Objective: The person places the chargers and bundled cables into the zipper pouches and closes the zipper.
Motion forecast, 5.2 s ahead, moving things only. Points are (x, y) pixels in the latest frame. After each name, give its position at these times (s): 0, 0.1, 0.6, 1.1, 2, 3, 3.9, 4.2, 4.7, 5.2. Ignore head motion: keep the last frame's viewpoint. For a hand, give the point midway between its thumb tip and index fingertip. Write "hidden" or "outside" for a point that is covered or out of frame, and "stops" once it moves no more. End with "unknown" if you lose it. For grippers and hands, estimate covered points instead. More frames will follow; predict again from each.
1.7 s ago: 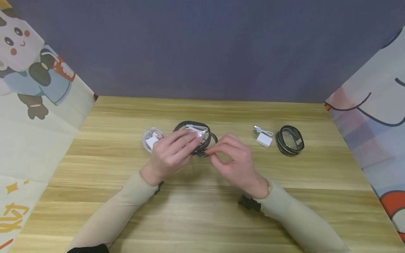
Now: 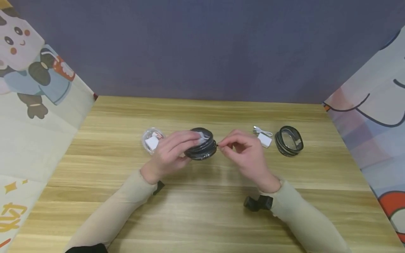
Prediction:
clear zipper pouch with black trim: (199, 143) (198, 143) (200, 145) (199, 146) (196, 146) (196, 152) (197, 153) (199, 154) stops
left hand: (198, 145) (197, 145) (204, 151) (204, 158) (204, 161) (209, 177) (208, 172) stops
right hand: (222, 148) (220, 150) (215, 156) (213, 160) (215, 162) (223, 178) (227, 158) (226, 154) stops

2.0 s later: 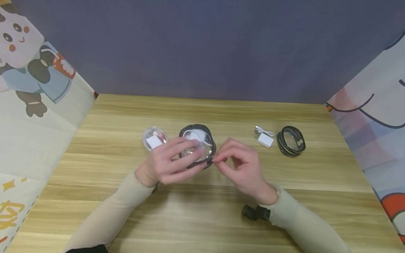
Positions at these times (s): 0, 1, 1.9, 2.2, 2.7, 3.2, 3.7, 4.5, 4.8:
clear zipper pouch with black trim: (197, 146) (196, 152) (198, 153) (200, 155) (200, 155) (201, 157) (201, 158) (197, 160) (197, 161)
left hand: (205, 162) (210, 177) (209, 173) (210, 172) (211, 172) (210, 171) (212, 173) (205, 176) (206, 179)
right hand: (217, 163) (224, 180) (229, 159) (227, 154) (227, 153) (228, 155) (226, 164) (226, 163) (227, 152)

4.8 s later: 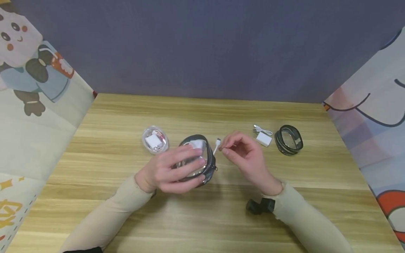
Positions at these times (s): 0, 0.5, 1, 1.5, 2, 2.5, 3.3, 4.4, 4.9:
clear zipper pouch with black trim: (197, 160) (199, 160) (200, 161) (196, 157) (197, 157) (198, 157) (203, 159) (201, 149) (201, 149)
left hand: (205, 177) (207, 175) (209, 178) (207, 173) (207, 174) (207, 175) (205, 176) (209, 158) (209, 158)
right hand: (226, 150) (221, 152) (223, 161) (216, 169) (218, 164) (221, 158) (225, 151) (219, 153) (221, 156)

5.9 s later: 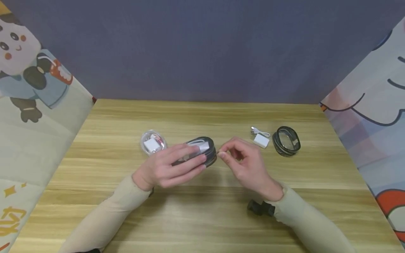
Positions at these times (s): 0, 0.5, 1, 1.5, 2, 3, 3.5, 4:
right hand: (221, 154) (225, 153) (220, 154) (213, 161) (215, 160) (219, 156) (221, 156) (218, 159)

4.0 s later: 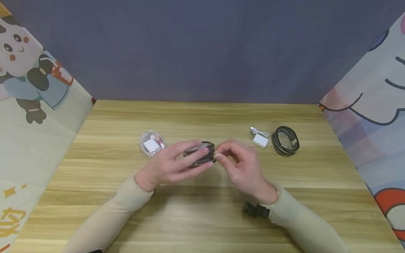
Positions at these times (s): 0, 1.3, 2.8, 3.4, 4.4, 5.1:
clear zipper pouch with black trim: (199, 153) (195, 154) (196, 152) (195, 149) (195, 143) (194, 144)
left hand: (207, 161) (205, 167) (202, 146) (198, 138) (200, 132) (200, 134)
right hand: (216, 156) (216, 161) (231, 151) (249, 151) (270, 147) (274, 146)

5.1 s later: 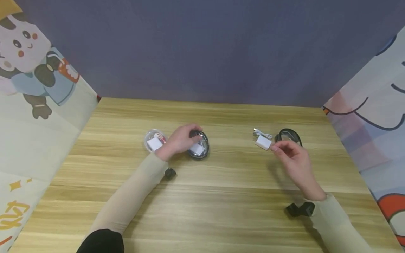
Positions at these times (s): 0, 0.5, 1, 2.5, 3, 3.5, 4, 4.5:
left hand: (203, 134) (204, 132) (217, 144) (244, 140) (256, 130) (261, 128) (260, 133) (262, 127)
right hand: (277, 148) (294, 138) (292, 135) (289, 135) (289, 135) (291, 133) (290, 134) (290, 128)

